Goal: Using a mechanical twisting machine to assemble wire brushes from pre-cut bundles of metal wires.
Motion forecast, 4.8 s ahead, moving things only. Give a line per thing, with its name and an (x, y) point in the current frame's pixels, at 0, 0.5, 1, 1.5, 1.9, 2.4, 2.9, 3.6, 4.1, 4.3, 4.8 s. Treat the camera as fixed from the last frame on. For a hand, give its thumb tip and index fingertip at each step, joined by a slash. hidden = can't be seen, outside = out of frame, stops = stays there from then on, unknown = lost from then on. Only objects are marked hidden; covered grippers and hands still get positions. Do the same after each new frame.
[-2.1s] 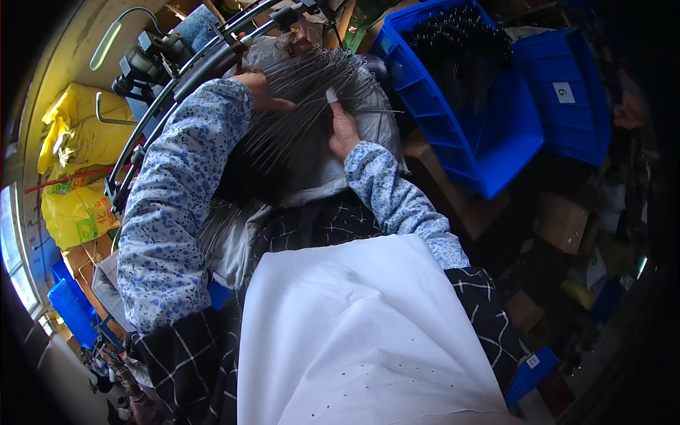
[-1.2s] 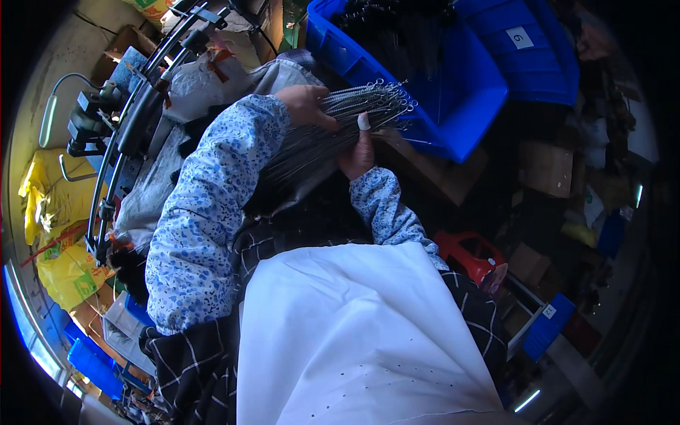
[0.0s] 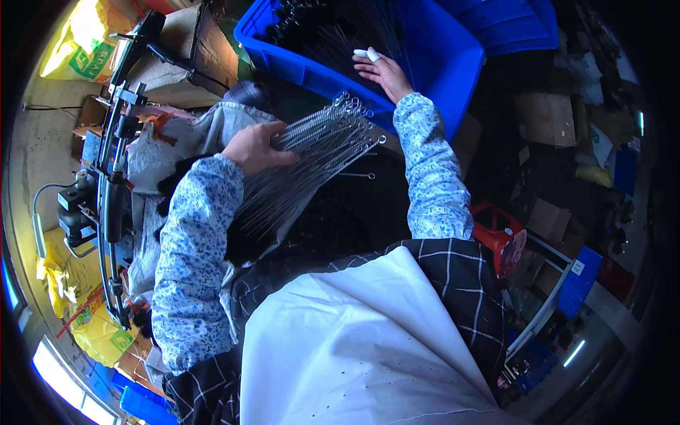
large bundle of black wire brushes: (287, 186) (294, 177) (292, 185) (278, 192) (279, 158) (257, 137) (268, 122) (339, 14) (345, 16) (359, 10) (325, 15)
left hand: (293, 158)/(283, 128) (297, 162)/(285, 134) (295, 162)/(285, 132) (305, 160)/(294, 132) (232, 119)/(247, 77) (260, 241)/(251, 229) (283, 182)/(278, 162) (324, 51)/(304, 65) (196, 291)/(200, 271) (159, 354)/(155, 337) (236, 358)/(238, 354)
right hand: (372, 51)/(358, 53) (362, 48)/(365, 42) outside (331, 136)/(302, 121) (340, 164)/(330, 127) (335, 161)/(320, 122) (336, 181)/(329, 141) (377, 73)/(385, 37) (367, 70)/(369, 51) (378, 66)/(376, 49) (199, 172)/(175, 150)

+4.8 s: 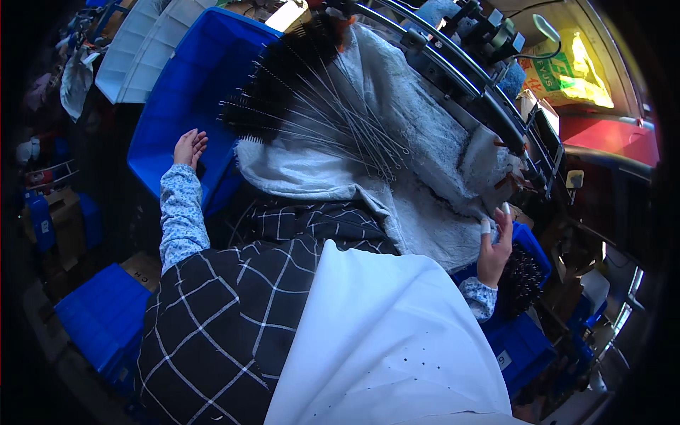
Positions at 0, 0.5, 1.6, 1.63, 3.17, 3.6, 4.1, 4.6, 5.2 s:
fanned bundle of black wire brushes: (297, 96) (301, 93) (327, 77) (324, 77) (320, 100) stops
black bristle wire brush: hidden hidden hidden hidden (369, 72) (483, 130) (515, 97) (511, 92) (523, 95)
black bristle wire brush: hidden hidden hidden hidden hidden (335, 83) (310, 20) (331, 49) (335, 52)
sliding machine carriage with black grip: (499, 120) (499, 120) (499, 120) (499, 120) (499, 120) (499, 120) (486, 126) stops
left hand: (195, 129)/(197, 129) (258, 98)/(265, 104) (257, 115)/(267, 105) (262, 113)/(273, 105) (300, 51)/(299, 46) (302, 46)/(294, 47) outside outside outside
right hand: (485, 223)/(505, 208) (358, 173)/(389, 130) (362, 183)/(349, 151) (362, 183)/(349, 152) (384, 88)/(391, 73) (524, 140)/(524, 114) (528, 102)/(530, 91) (525, 101)/(528, 87) (536, 118)/(548, 111)

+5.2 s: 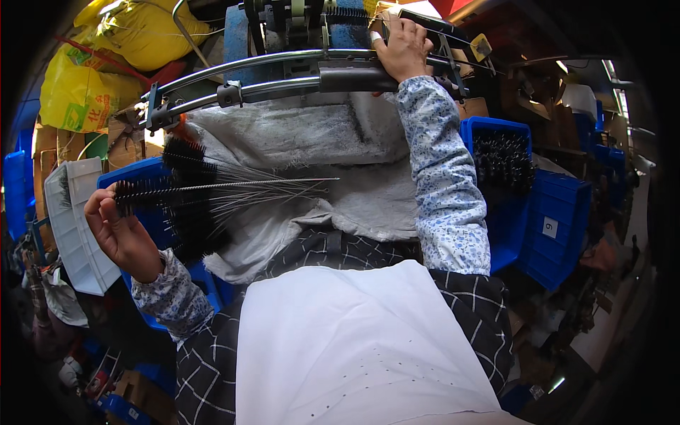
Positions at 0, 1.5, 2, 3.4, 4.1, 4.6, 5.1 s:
black bristle wire brush: (367, 16) (343, 14) (401, 19) (349, 177) stops
black bristle wire brush: (175, 190) (157, 189) (207, 147) (355, 12) (344, 13) (316, 10) (349, 13)
black bristle wire brush: hidden hidden hidden (158, 170) (121, 203) (117, 211) (129, 199)
sliding machine carriage with black grip: (356, 79) (329, 75) (369, 74) (358, 77) (332, 76) (296, 81) (336, 77)
left hand: (104, 208)/(106, 191) (84, 224)/(83, 208) (113, 168)/(119, 150) (90, 175)/(99, 164) (73, 219)/(53, 215) (67, 227)/(51, 226) (76, 214)/(58, 208)
right hand: (387, 30)/(392, 13) (354, 34)/(359, 17) (420, 32)/(415, 23) (368, 20)/(362, 11) (358, 34)/(365, 16) (323, 33)/(330, 16) (361, 34)/(368, 16)

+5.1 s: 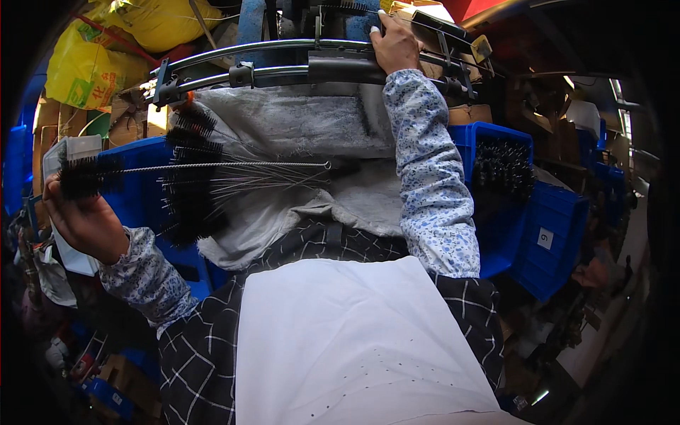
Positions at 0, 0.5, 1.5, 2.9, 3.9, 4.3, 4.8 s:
black bristle wire brush: (363, 8) (408, 22) (353, 162) hidden hidden hidden hidden
black bristle wire brush: (127, 171) (225, 125) (369, 20) (380, 13) (322, 5) (374, 10) (378, 123)
black bristle wire brush: hidden hidden hidden (126, 208) (156, 181) (161, 168) (273, 132)
sliding machine carriage with black grip: (345, 69) (370, 68) (364, 69) (365, 71) (296, 71) (362, 67) (354, 68)
left hand: (72, 182)/(55, 174) (116, 133)/(126, 111) (163, 177)/(158, 183) (61, 217)/(57, 202) (75, 190)/(79, 171) (81, 175)/(86, 159) (189, 109)/(201, 103)
right hand: (374, 29)/(383, 13) (440, 36)/(432, 28) (375, 23)/(373, 16) (392, 29)/(407, 10) (330, 25)/(337, 13) (392, 22)/(395, 11) (391, 99)/(381, 85)

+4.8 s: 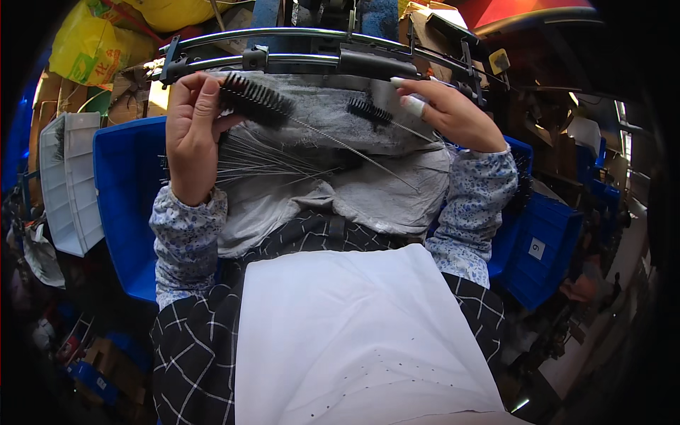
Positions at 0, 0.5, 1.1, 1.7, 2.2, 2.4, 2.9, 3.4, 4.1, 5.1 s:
black bristle wire brush: (391, 121) (358, 160) hidden hidden hidden hidden hidden hidden hidden hidden
black bristle wire brush: (292, 117) (389, 15) (383, 7) (382, 6) outside outside (408, 9) hidden hidden hidden
black bristle wire brush: hidden hidden (180, 122) (117, 148) (118, 148) (126, 140) (201, 96) (306, 101) (383, 15) (390, 9)
sliding machine carriage with black grip: (376, 64) (377, 65) (375, 66) (358, 62) (310, 60) (325, 60) (385, 67) (374, 65) (372, 65) (367, 66)
left hand: (208, 83)/(220, 78) (190, 117)/(186, 107) (118, 106)/(124, 106) (42, 160)/(49, 140) (41, 163)/(47, 143) (62, 142)/(53, 133) (109, 84)/(120, 71) (252, 88)/(262, 87) (184, 135)/(176, 140) (55, 152)/(62, 138)
right hand: (409, 99)/(399, 84) (396, 20)/(396, 10) (396, 18)/(385, 5) (392, 26)/(401, 12) (347, 18)/(358, 4) (361, 20)/(372, 6) (428, 22)/(434, 18) (314, 109)/(304, 99) (387, 20)/(387, 9) (399, 30)/(411, 18)

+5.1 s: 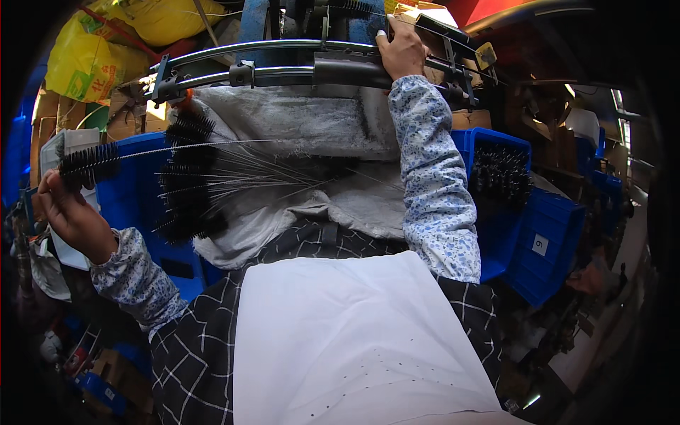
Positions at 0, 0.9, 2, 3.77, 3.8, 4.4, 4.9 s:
black bristle wire brush: (370, 13) (345, 8) hidden hidden hidden hidden hidden
black bristle wire brush: (124, 155) (121, 159) (308, 79) (331, 8) (327, 8) (382, 15) (356, 156)
black bristle wire brush: hidden hidden hidden (108, 168) (111, 165) (142, 136) (280, 108)
sliding machine carriage with black grip: (351, 72) (319, 71) (368, 76) (305, 70) (299, 70) (367, 72) (357, 72)
left hand: (54, 181)/(59, 167) (45, 191)/(51, 177) (199, 111)/(208, 102) (41, 195)/(47, 179) (43, 189)/(49, 172) (63, 156)/(71, 144) (189, 92)/(202, 85)
right hand: (380, 34)/(391, 20) (352, 30)/(362, 14) (317, 84)/(316, 71) (339, 26)/(350, 10) (336, 25)/(347, 10) (401, 24)/(406, 14) (390, 109)/(381, 83)

